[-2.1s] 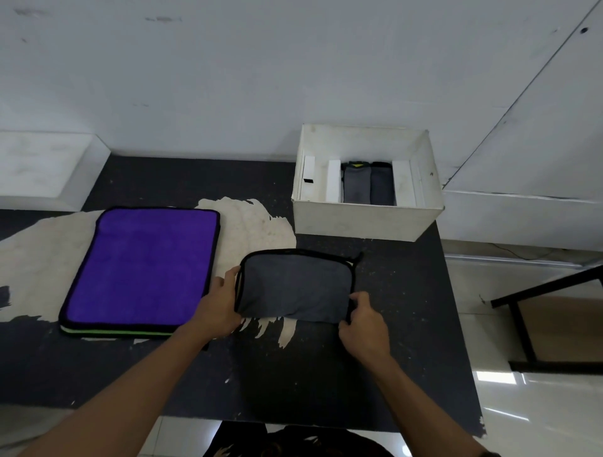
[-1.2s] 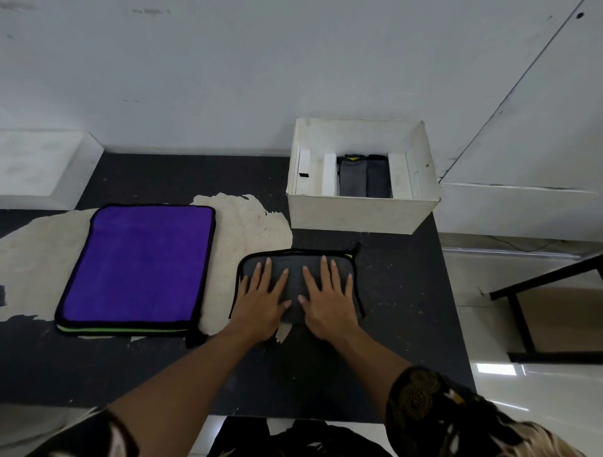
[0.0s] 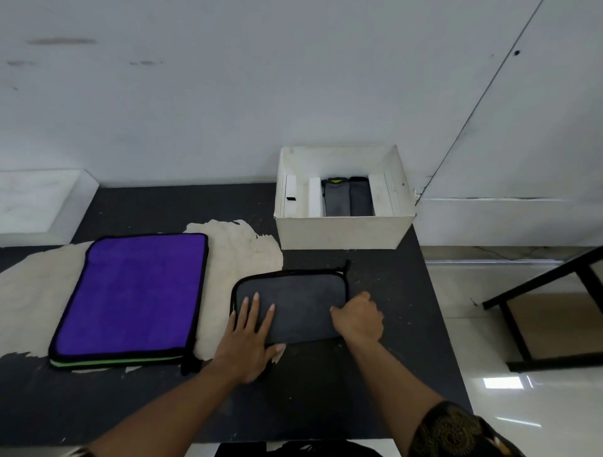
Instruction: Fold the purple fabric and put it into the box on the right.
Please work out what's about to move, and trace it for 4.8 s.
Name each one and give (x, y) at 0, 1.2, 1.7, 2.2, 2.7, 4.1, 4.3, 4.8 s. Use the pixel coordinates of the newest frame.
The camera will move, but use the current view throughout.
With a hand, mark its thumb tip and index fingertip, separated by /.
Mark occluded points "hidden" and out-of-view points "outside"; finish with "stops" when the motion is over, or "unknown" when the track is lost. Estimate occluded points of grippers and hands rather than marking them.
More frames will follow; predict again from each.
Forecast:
gray cloth with black trim: (292, 307) (283, 299) (264, 306) (262, 306) (260, 305) (259, 304) (261, 306) (256, 313)
left hand: (282, 342)/(271, 303) (276, 276)/(278, 273) (249, 315)/(243, 286) (257, 321)/(244, 273) (243, 322)/(238, 276) (240, 328)/(241, 283) (247, 317)/(258, 284) (287, 283)/(264, 272)
right hand: (333, 306)/(360, 302) (295, 322)/(303, 309) (293, 331)/(290, 324) (287, 331)/(285, 325) (284, 340)/(285, 330) (274, 314)/(293, 315) (277, 321)/(285, 322) (269, 310)/(274, 299)

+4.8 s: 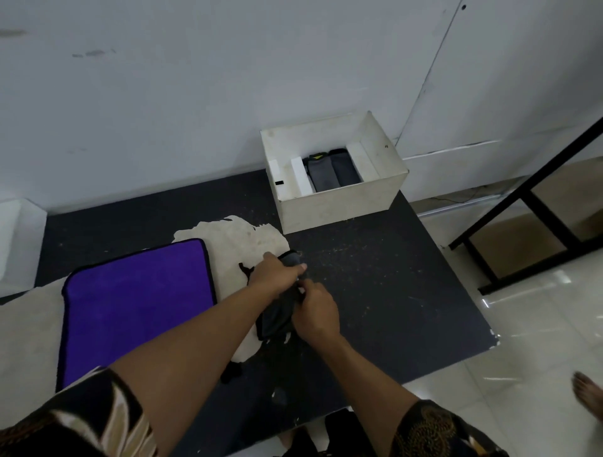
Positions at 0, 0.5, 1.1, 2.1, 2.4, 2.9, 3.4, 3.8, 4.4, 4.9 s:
gray cloth with black trim: (283, 302) (281, 294) (270, 295) (268, 297) (265, 299) (265, 295) (260, 292) (260, 274) (341, 191) (361, 145)
left hand: (305, 265)/(275, 261) (274, 265)/(274, 268) (260, 270)/(259, 276) (267, 300)/(260, 268) (263, 309)/(253, 272) (259, 319)/(259, 287) (253, 299)/(251, 282) (251, 257)/(253, 265) (336, 179)/(325, 175) (359, 126)/(352, 137)
right hand: (297, 295)/(296, 283) (298, 309)/(300, 302) (277, 342)/(273, 329) (272, 328)/(274, 299) (273, 333)/(275, 303) (271, 323)/(274, 297) (261, 313)/(258, 304) (257, 281)/(256, 271) (345, 178)/(345, 176) (362, 127)/(361, 119)

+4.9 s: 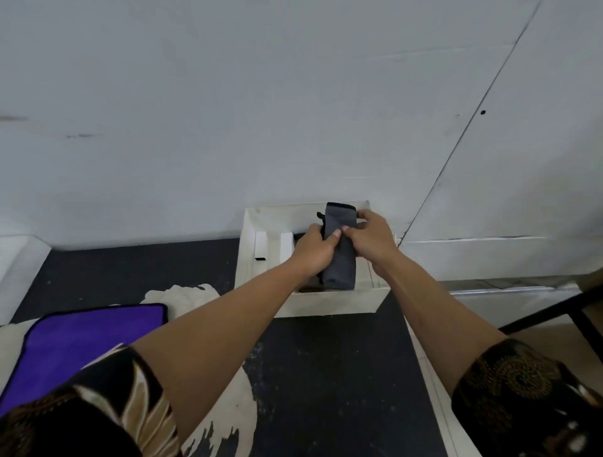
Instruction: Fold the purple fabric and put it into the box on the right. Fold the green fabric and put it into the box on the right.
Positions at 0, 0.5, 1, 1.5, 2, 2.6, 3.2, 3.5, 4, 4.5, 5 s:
gray cloth with black trim: (340, 247) (354, 251) stops
purple cloth with gray back: (80, 356) (80, 356) (80, 356) (80, 356) (80, 356) (80, 356) (80, 356) (80, 356) (97, 377) (93, 364) (96, 354)
left hand: (338, 228)/(333, 234) (355, 250)/(340, 243) (354, 252)/(339, 240) (347, 253)/(340, 223) (205, 335)/(198, 294) outside/(71, 428) (62, 453)/(75, 419) outside/(74, 419) outside/(73, 420) (37, 456)/(48, 423) outside
right hand: (344, 227)/(346, 217) (378, 225)/(384, 220) (379, 227)/(377, 226) (359, 247)/(374, 228) (209, 341)/(233, 304) outside/(113, 426) (117, 455)/(118, 422) outside/(114, 420) outside/(115, 419) (118, 420)/(111, 412) (127, 397)/(128, 392)

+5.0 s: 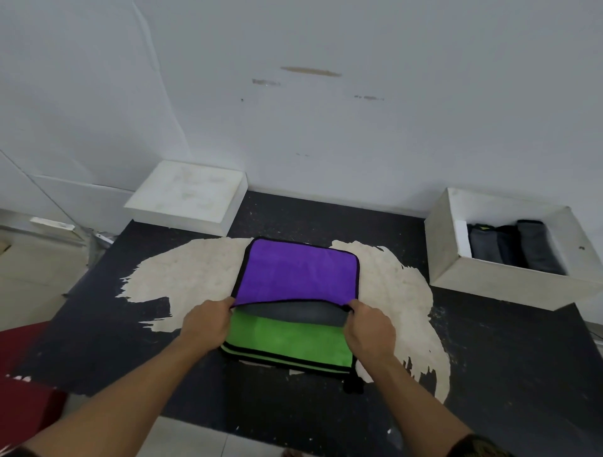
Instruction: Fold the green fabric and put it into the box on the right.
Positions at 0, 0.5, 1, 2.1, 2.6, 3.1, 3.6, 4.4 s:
purple cloth with gray back: (298, 277) (296, 277) (296, 277) (339, 265) (464, 285) (432, 366) (460, 380) (458, 382)
left hand: (227, 309)/(232, 303) (231, 287)/(234, 305) (232, 303)/(251, 288) (274, 243)/(290, 233) (386, 250)/(395, 223) (381, 390)/(373, 369) (392, 410)/(396, 391) (388, 421)/(386, 400)
right hand: (357, 313)/(350, 310) (365, 287)/(347, 300) (359, 308)/(345, 293) (413, 281)/(412, 254) (574, 329)/(569, 289) (512, 431)/(512, 412) (549, 448)/(542, 438) (483, 440)/(487, 407)

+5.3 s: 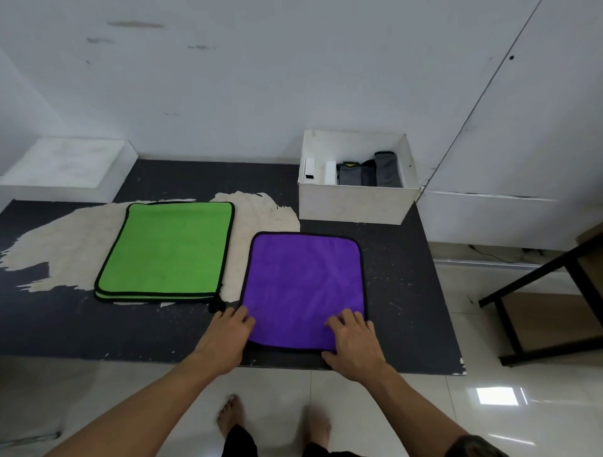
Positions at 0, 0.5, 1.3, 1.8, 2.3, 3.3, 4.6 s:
purple cloth with gray back: (304, 289) (303, 285) (308, 271) (305, 269) (304, 264) (304, 262) (305, 282)
left hand: (236, 341)/(249, 322) (227, 334)/(243, 329) (246, 262)/(250, 261) (252, 256)/(252, 260) (250, 249)/(250, 250) (253, 274)/(246, 287) (270, 288)/(250, 269)
right hand: (320, 351)/(325, 322) (344, 340)/(341, 328) (369, 263)/(370, 263) (358, 255)/(359, 253) (354, 247)/(356, 247) (356, 270)/(362, 281) (332, 286)/(345, 264)

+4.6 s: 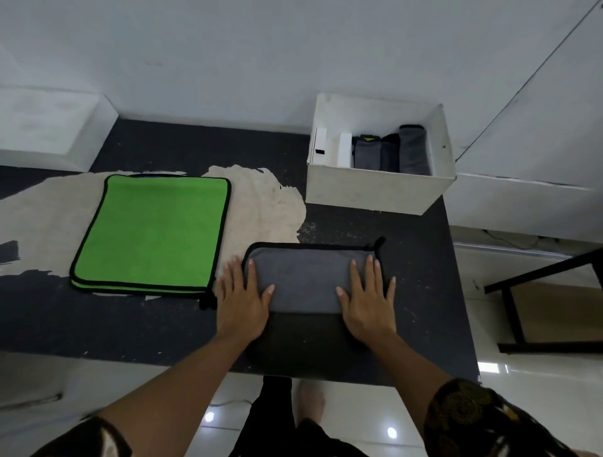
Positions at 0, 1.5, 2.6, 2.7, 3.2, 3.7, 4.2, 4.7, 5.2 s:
purple cloth with gray back: (310, 279) (333, 273) (313, 278) (314, 278) (310, 278) (310, 277) (315, 277) (329, 278) (315, 280)
left hand: (270, 285)/(248, 261) (319, 255)/(324, 257) (278, 284)/(278, 264) (277, 284)/(277, 262) (305, 294)/(297, 262) (306, 295)/(294, 260) (290, 298)/(295, 282) (324, 270)/(316, 267) (310, 265)/(309, 270)
right hand: (340, 287)/(356, 261) (337, 303)/(355, 280) (333, 312)/(341, 285) (328, 314)/(341, 286) (309, 294)/(322, 263) (318, 280)/(335, 249) (336, 292)/(341, 297) (344, 290)/(350, 282) (320, 311)/(323, 290)

